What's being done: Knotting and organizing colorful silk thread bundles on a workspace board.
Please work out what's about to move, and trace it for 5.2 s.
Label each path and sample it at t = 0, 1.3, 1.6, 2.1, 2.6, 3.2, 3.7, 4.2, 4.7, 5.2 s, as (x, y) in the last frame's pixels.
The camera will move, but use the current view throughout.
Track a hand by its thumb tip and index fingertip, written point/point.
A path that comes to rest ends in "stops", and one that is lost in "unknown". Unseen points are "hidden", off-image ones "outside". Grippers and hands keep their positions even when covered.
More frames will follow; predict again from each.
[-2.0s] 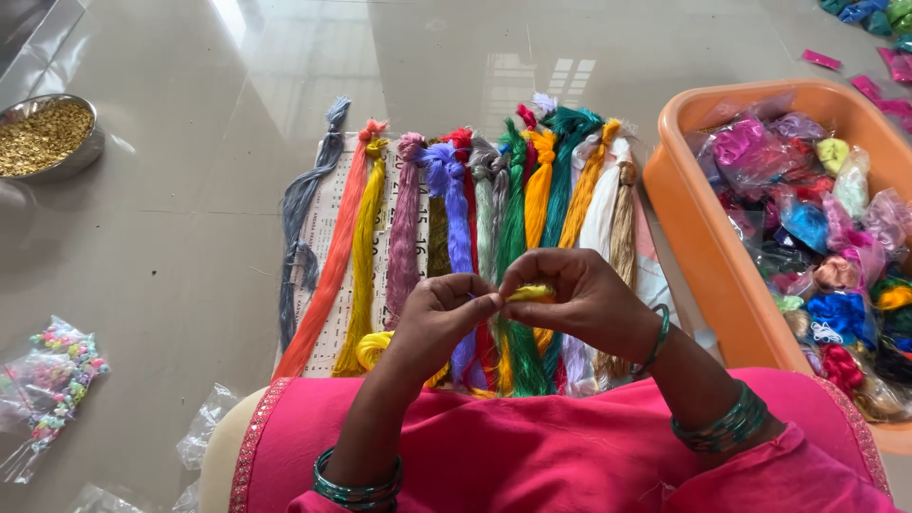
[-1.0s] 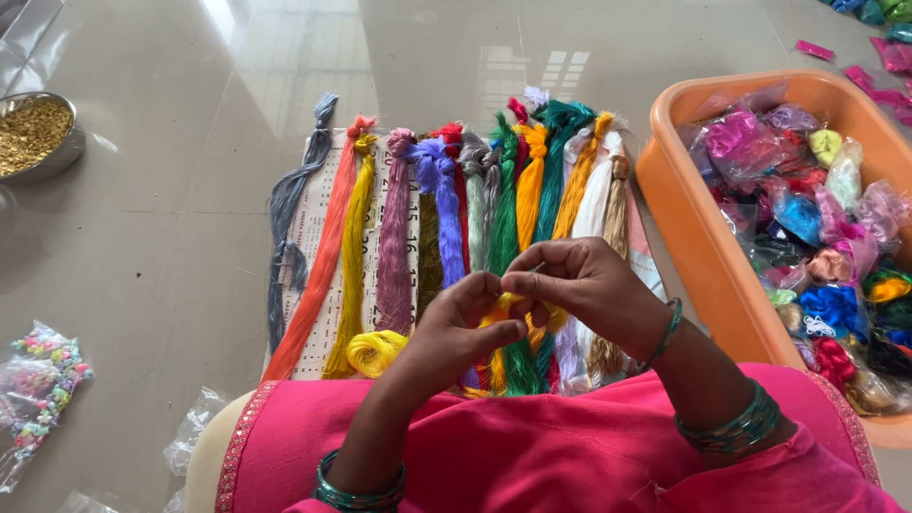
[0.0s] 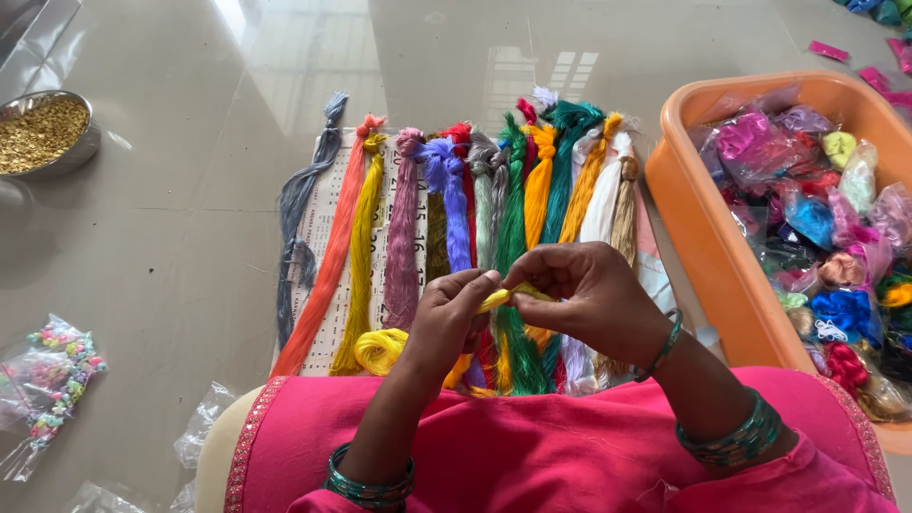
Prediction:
bright yellow silk thread bundle: (496, 301) (508, 295) (496, 305) (488, 321) (541, 306) (542, 296) (602, 225) (697, 177) (612, 287) (660, 163)
left hand: (490, 276)/(505, 287) (498, 288)/(505, 296) (485, 276)/(512, 288) (390, 241)/(421, 251) (369, 244)/(403, 251) (542, 343)/(505, 236) (478, 293)/(487, 263) (468, 340)/(456, 303) (661, 247)/(663, 191) (457, 320)/(446, 295)
right hand: (520, 302)/(507, 285) (526, 291)/(512, 279) (533, 286)/(521, 276) (617, 337)/(578, 345) (690, 331)/(646, 328) (657, 309)/(623, 270) outside unknown

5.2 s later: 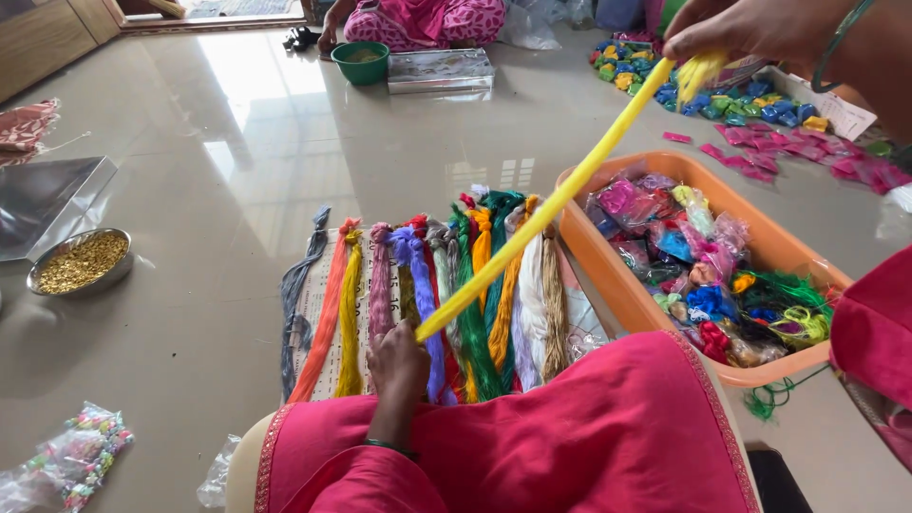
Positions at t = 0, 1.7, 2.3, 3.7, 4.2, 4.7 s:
bright yellow silk thread bundle: (549, 211) (580, 187) (540, 307) (510, 283) stops
peach silk thread bundle: (704, 275) hidden hidden (711, 266) (707, 261) (685, 206)
left hand: (419, 345)/(408, 327) (521, 349)/(527, 357) (553, 417)/(542, 401) unknown

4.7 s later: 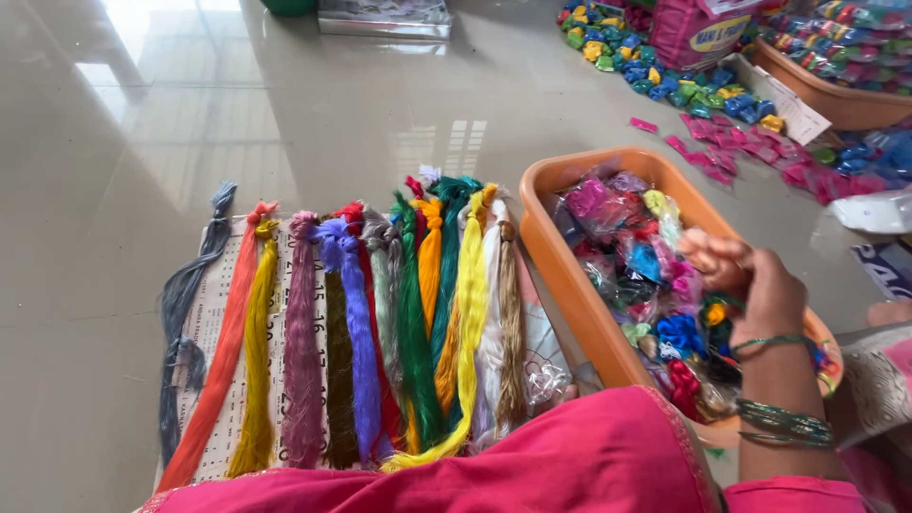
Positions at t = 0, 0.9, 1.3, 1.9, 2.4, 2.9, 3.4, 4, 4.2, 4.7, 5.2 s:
peach silk thread bundle: (708, 256) (402, 347) (430, 356) (417, 369) (371, 373) (433, 349) (450, 360) (400, 388) (381, 384) (378, 369) (422, 381)
left hand: (89, 331)/(101, 280) (403, 351)/(399, 336) (413, 354)/(439, 345) (408, 357)/(423, 364) (349, 348)/(369, 347) (435, 385)/(445, 396) (408, 402)/(403, 405) (415, 371)/(426, 391) (362, 356)/(379, 351) (349, 346)/(396, 327) (392, 349)/(400, 342)
right hand: (745, 252)/(727, 251) (444, 353)/(435, 327) (453, 353)/(440, 342) (428, 389)/(420, 364) (487, 342)/(473, 340) (446, 348)/(427, 344) (498, 304)/(481, 303) (411, 440)/(392, 366) (422, 427)/(409, 357) (415, 395)/(407, 350) (448, 360)/(427, 371)

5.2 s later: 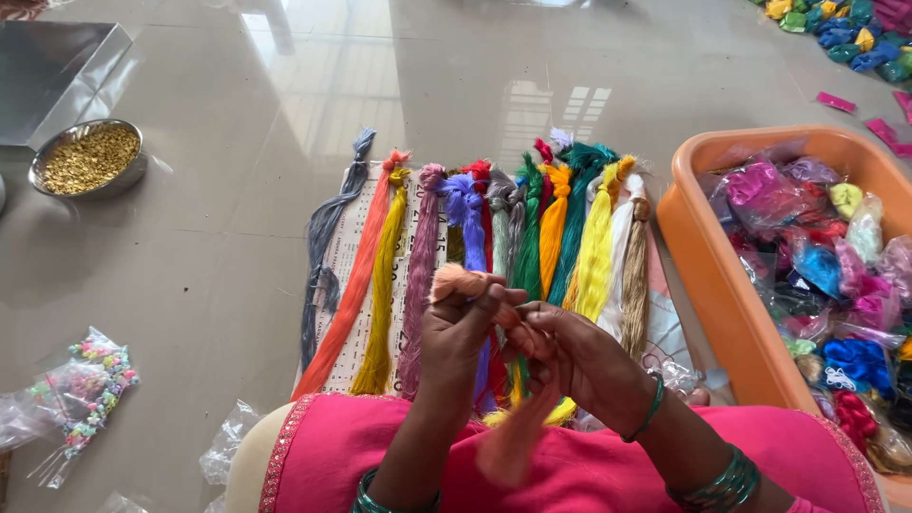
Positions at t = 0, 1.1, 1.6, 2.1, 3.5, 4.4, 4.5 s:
peach silk thread bundle: (516, 328) (495, 333) (505, 327) (519, 320) (536, 330) (491, 305) (502, 324)
left hand: (490, 290)/(498, 286) (483, 299)/(504, 307) (487, 298)/(511, 308) (523, 334)/(513, 305) (505, 318)/(523, 337) (439, 294)/(463, 295) (477, 307)/(489, 307)
right hand: (544, 312)/(520, 320) (513, 355)/(503, 319) (518, 343)/(522, 328) (526, 340)/(539, 325) (561, 321)/(556, 309) (552, 313)/(548, 320) (569, 298)/(559, 305)

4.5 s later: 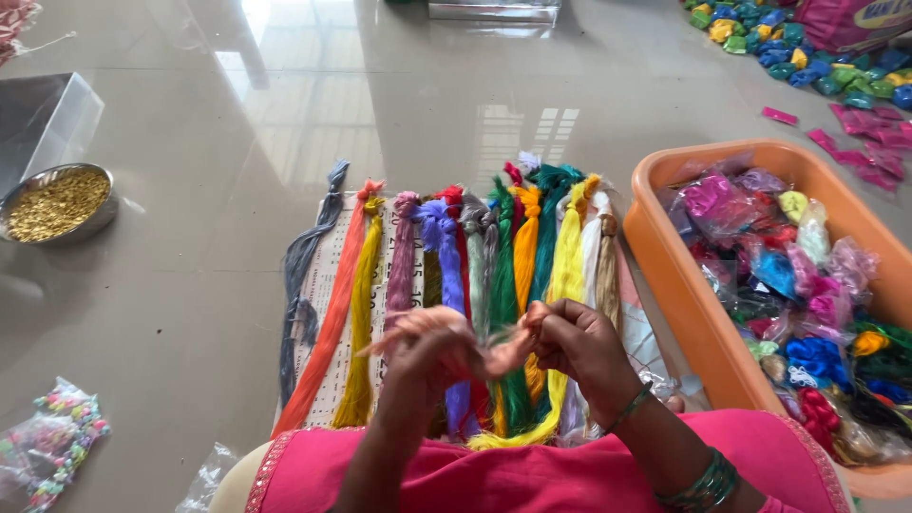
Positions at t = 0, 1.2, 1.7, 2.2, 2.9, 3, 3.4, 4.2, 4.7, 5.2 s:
peach silk thread bundle: (477, 346) (510, 290) (589, 323) (511, 301) (568, 291) (574, 295) (526, 323) (485, 301) stops
clear plastic wrapper: hidden hidden hidden hidden hidden hidden hidden (743, 297) (743, 297) (719, 278)
left hand: (451, 331)/(463, 331) (464, 315)/(465, 313) (523, 362)/(452, 243) (456, 344)/(459, 331) (516, 352)/(509, 332) (515, 379)/(513, 375) (524, 436)/(534, 434) (492, 388)/(486, 396) (437, 354)/(435, 355) (446, 350)/(442, 348)
right hand: (541, 317)/(531, 325) (575, 272)/(552, 255) (589, 240)/(569, 225) (586, 211)/(580, 200) (650, 186)/(637, 177) (655, 182)/(645, 173) (533, 229)/(535, 229) (814, 298)/(809, 300) (787, 297)/(784, 288) (729, 287)/(725, 285)

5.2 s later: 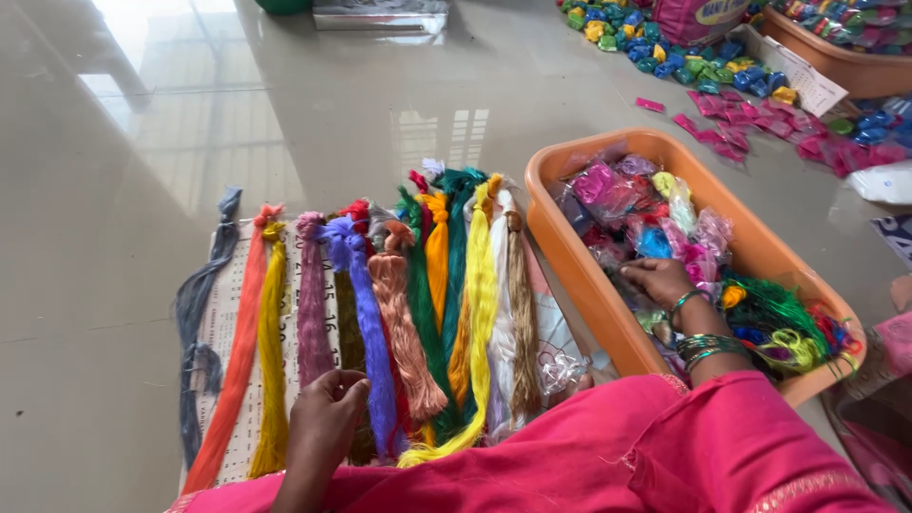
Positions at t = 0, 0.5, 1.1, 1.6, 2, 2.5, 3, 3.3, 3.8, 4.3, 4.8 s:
clear plastic wrapper: (616, 265) (643, 290) (639, 276) (560, 342) (562, 360) hidden hidden hidden hidden hidden hidden
clear plastic wrapper: hidden hidden hidden hidden hidden hidden (607, 243) (586, 218) (597, 189) (546, 276) hidden
left hand: (364, 382)/(362, 380) (373, 386)/(370, 386) (373, 391)/(368, 387) (377, 392)/(372, 385) (384, 398)/(379, 389) (385, 397)/(379, 386) (388, 403)/(382, 393) (386, 399)/(377, 390) (393, 392)/(387, 385) (393, 396)/(386, 389) (392, 404)/(385, 396)
right hand: (625, 272)/(622, 270) (655, 302)/(653, 310) (662, 275)/(664, 271) (575, 336)/(571, 338) (561, 338)/(560, 340) (536, 347)/(540, 350) (536, 256)/(537, 253) (573, 221)/(566, 210) (627, 199)/(626, 196) (571, 262)/(562, 256) (550, 330)/(545, 335)

